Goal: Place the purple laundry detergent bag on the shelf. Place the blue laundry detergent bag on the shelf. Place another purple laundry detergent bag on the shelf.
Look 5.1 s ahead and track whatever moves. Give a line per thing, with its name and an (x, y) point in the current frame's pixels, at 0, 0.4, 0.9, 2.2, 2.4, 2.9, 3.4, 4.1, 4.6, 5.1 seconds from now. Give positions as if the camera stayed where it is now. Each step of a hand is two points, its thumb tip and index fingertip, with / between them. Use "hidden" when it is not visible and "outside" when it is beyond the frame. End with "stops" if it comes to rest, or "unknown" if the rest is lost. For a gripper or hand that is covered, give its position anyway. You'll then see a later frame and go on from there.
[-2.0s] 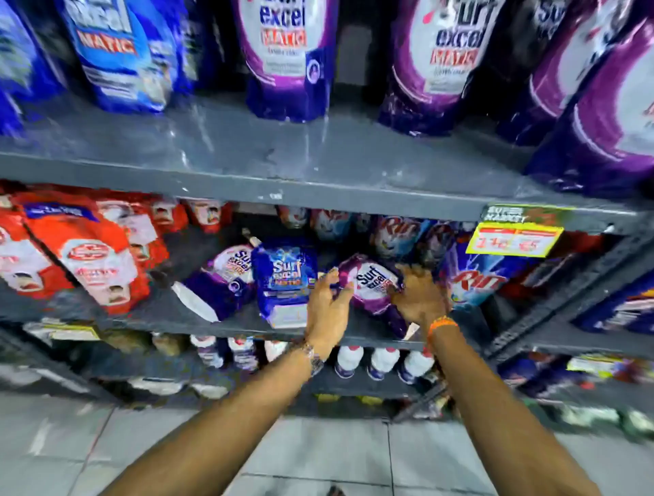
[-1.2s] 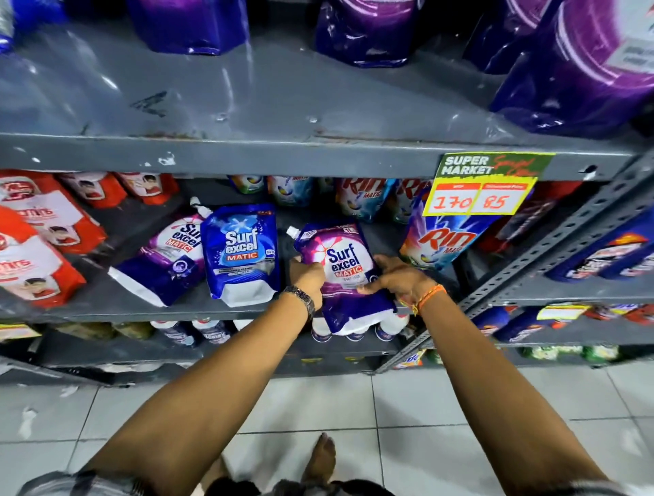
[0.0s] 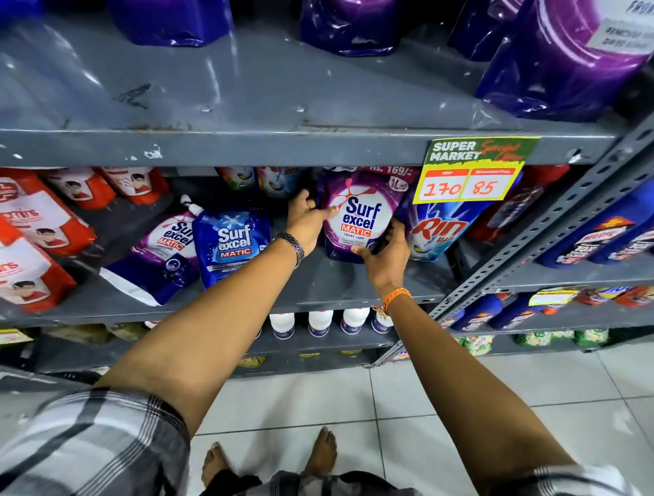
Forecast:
blue Surf Excel detergent pouch: (234, 246) (234, 246) (235, 250) (257, 213) (253, 213) (248, 209) stops
purple Surf Excel detergent pouch: (158, 257) (158, 257) (158, 257) (158, 257) (158, 257) (158, 257) (153, 257) (129, 254) (101, 214) (102, 207)
left hand: (340, 215)/(311, 197) (221, 229)/(216, 214) (210, 251)/(208, 250) (233, 216)/(227, 198) (230, 221)/(226, 203) (152, 223)/(149, 204) (146, 274)/(144, 262) (130, 272)/(123, 253) (105, 237)/(88, 220) (107, 242)/(85, 224)
right hand: (353, 249)/(386, 223) (311, 259)/(343, 241) (243, 273)/(256, 267) (270, 247)/(291, 220) (272, 248)/(291, 221) (248, 269)/(267, 256) (167, 272)/(181, 263) (165, 284)/(188, 237) (162, 237)/(174, 195) (160, 243)/(179, 210)

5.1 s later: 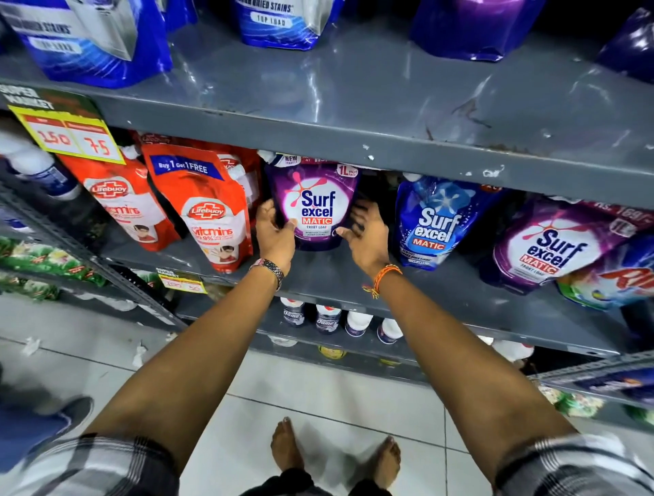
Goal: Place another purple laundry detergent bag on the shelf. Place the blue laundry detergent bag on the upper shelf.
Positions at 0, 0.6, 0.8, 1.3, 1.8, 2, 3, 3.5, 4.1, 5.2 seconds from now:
purple Surf Excel detergent pouch: (552, 245) (552, 245) (552, 245) (554, 249) (461, 265) (381, 255) (303, 237) stops
blue Surf Excel detergent pouch: (436, 222) (436, 222) (436, 222) (436, 222) (436, 222) (436, 222) (436, 222) (436, 222) (438, 246) outside
left hand: (296, 225)/(280, 205) (423, 277)/(415, 249) (500, 279)/(494, 250) (518, 250)/(509, 239) (424, 272)/(422, 257) (349, 264)/(347, 250) (279, 267)/(260, 254) (400, 252)/(395, 233) (401, 239)/(405, 244) outside
right hand: (339, 235)/(358, 207) (502, 311)/(525, 295) (516, 301)/(553, 287) (531, 288)/(559, 264) (444, 307)/(466, 278) (380, 295)/(396, 269) (353, 286)/(366, 253) (433, 269)/(466, 234) (430, 281)/(452, 248) (342, 93)/outside

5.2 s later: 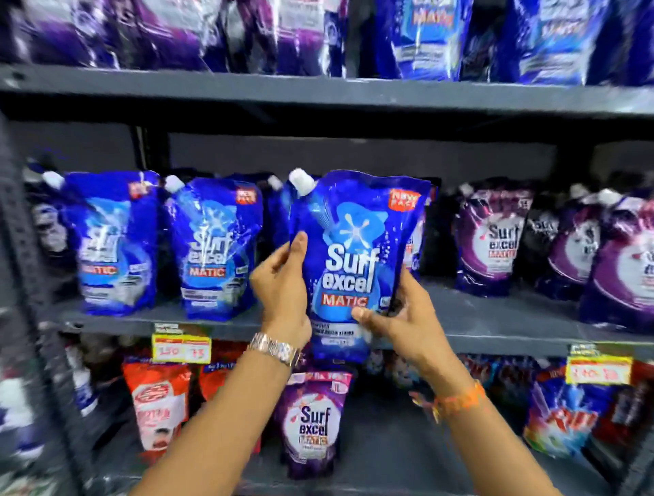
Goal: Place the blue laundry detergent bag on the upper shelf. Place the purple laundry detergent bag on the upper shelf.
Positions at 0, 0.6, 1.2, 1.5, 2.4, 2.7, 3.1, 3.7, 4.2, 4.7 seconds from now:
purple Surf Excel detergent pouch: (313, 421) (313, 421) (313, 421) (313, 421) (319, 429) (341, 437) (396, 347) (428, 251) (431, 248) (447, 252)
blue Surf Excel detergent pouch: (349, 266) (320, 251) (314, 250) stops
left hand: (306, 237)/(313, 245) (284, 230)/(288, 238) (275, 271)/(267, 261) (266, 397)/(264, 387) (321, 480)/(295, 443) outside/(310, 465) (396, 426)/(362, 372) (426, 308)/(398, 275) (427, 308)/(391, 268) (354, 404)/(347, 382)
right hand: (355, 317)/(371, 274) (324, 288)/(343, 263) (340, 297)/(369, 261) (368, 387)/(380, 376) (339, 430)/(342, 425) (365, 437)/(366, 428) (428, 340)/(431, 331) (452, 242)/(464, 249) (457, 241)/(459, 242) (472, 335)/(479, 339)

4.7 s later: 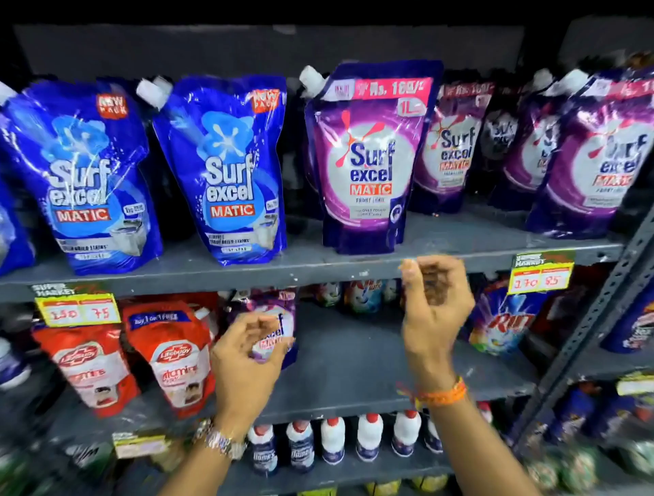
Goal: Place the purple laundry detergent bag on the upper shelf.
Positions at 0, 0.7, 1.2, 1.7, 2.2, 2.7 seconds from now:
purple Surf Excel detergent pouch: (266, 327) (265, 327) (295, 362) (446, 334) (538, 154) (515, 161)
left hand: (289, 345)/(277, 324) (279, 359)/(247, 344) (290, 405)/(269, 383) (430, 400)/(394, 358) (516, 216)/(473, 196) (489, 213)/(453, 189)
right hand: (408, 260)/(414, 264) (283, 325)/(292, 307) (319, 361)/(322, 351) (472, 317)/(474, 307) (558, 136)/(559, 140) (536, 145)/(539, 150)

